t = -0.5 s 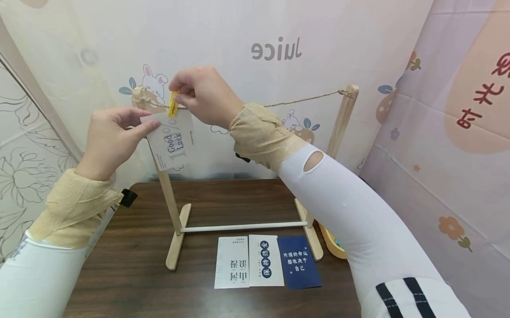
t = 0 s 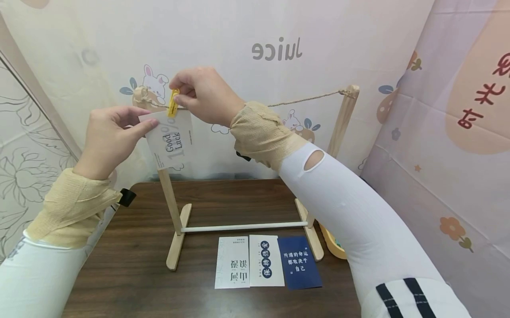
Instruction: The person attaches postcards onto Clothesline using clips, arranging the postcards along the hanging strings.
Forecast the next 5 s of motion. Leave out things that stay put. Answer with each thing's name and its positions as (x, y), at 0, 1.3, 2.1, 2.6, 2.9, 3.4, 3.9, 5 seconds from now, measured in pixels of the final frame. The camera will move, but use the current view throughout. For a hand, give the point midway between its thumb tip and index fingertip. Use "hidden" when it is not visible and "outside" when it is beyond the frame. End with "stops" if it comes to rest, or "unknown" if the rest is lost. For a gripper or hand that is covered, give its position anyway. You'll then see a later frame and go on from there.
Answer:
left hand: (161, 117) (149, 116) (166, 130) (178, 139) (182, 146) (189, 157) (194, 163) (206, 184)
right hand: (179, 94) (188, 97) (217, 101) (234, 111) (243, 120) (261, 133) (269, 144) (287, 163)

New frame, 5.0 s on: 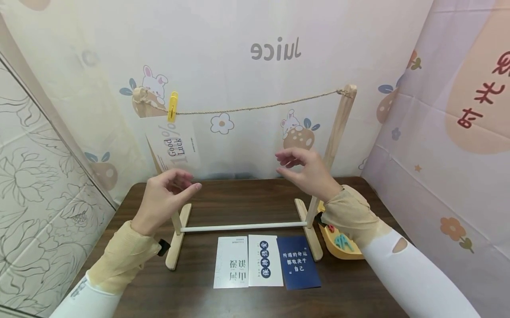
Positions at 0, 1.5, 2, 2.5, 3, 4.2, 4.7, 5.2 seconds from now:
left hand: (203, 185) (220, 211) (223, 218) (226, 228) (227, 237) (233, 255) (231, 261) (231, 262)
right hand: (285, 164) (299, 186) (305, 193) (310, 201) (317, 205) (335, 212) stops

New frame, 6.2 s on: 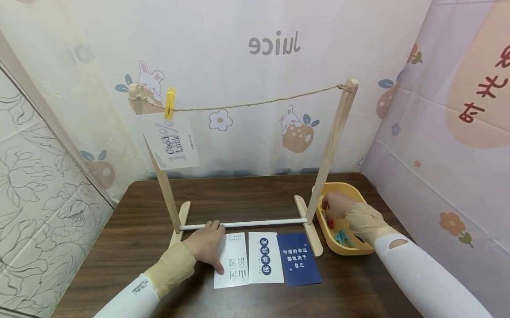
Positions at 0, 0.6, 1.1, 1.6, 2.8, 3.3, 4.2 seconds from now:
white 山河浪漫 postcard: (231, 260) (230, 253) (229, 245) (231, 238) (230, 239) (234, 221) (233, 210)
left hand: (231, 256) (227, 240) (226, 227) (228, 224) (222, 233) (222, 221) (222, 209)
right hand: (334, 216) (336, 216) (336, 216) (339, 211) (345, 207) (344, 206) (330, 212)

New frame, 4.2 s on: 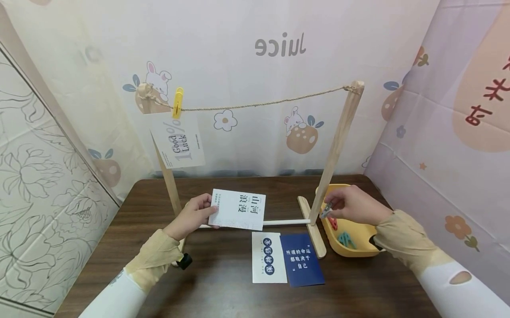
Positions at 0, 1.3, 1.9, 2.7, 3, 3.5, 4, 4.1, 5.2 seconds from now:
white 山河浪漫 postcard: (237, 209) (238, 201) (237, 192) (232, 174) (227, 169) (225, 161) (225, 155) (225, 154) (221, 144)
gray clothespin: (327, 211) (305, 190) (297, 172) (277, 145) (270, 136) (258, 124) (247, 111) (244, 110) (223, 103)
left hand: (226, 208) (226, 206) (227, 203) (226, 190) (224, 186) (223, 180) (224, 175) (225, 174) (224, 165)
right hand: (334, 213) (314, 191) (306, 171) (288, 145) (281, 136) (269, 124) (259, 110) (257, 108) (234, 93)

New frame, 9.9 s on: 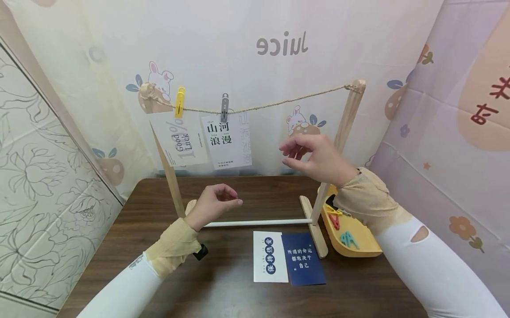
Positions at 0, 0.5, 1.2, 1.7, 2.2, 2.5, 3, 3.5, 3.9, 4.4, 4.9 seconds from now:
left hand: (246, 202) (249, 208) (252, 213) (253, 217) (256, 220) (258, 222) (262, 228) (264, 233) (265, 238) (268, 244) (270, 250)
right hand: (291, 157) (298, 167) (302, 180) (303, 190) (305, 197) (309, 204) (317, 211) (329, 212) (337, 209) (342, 206) (344, 205)

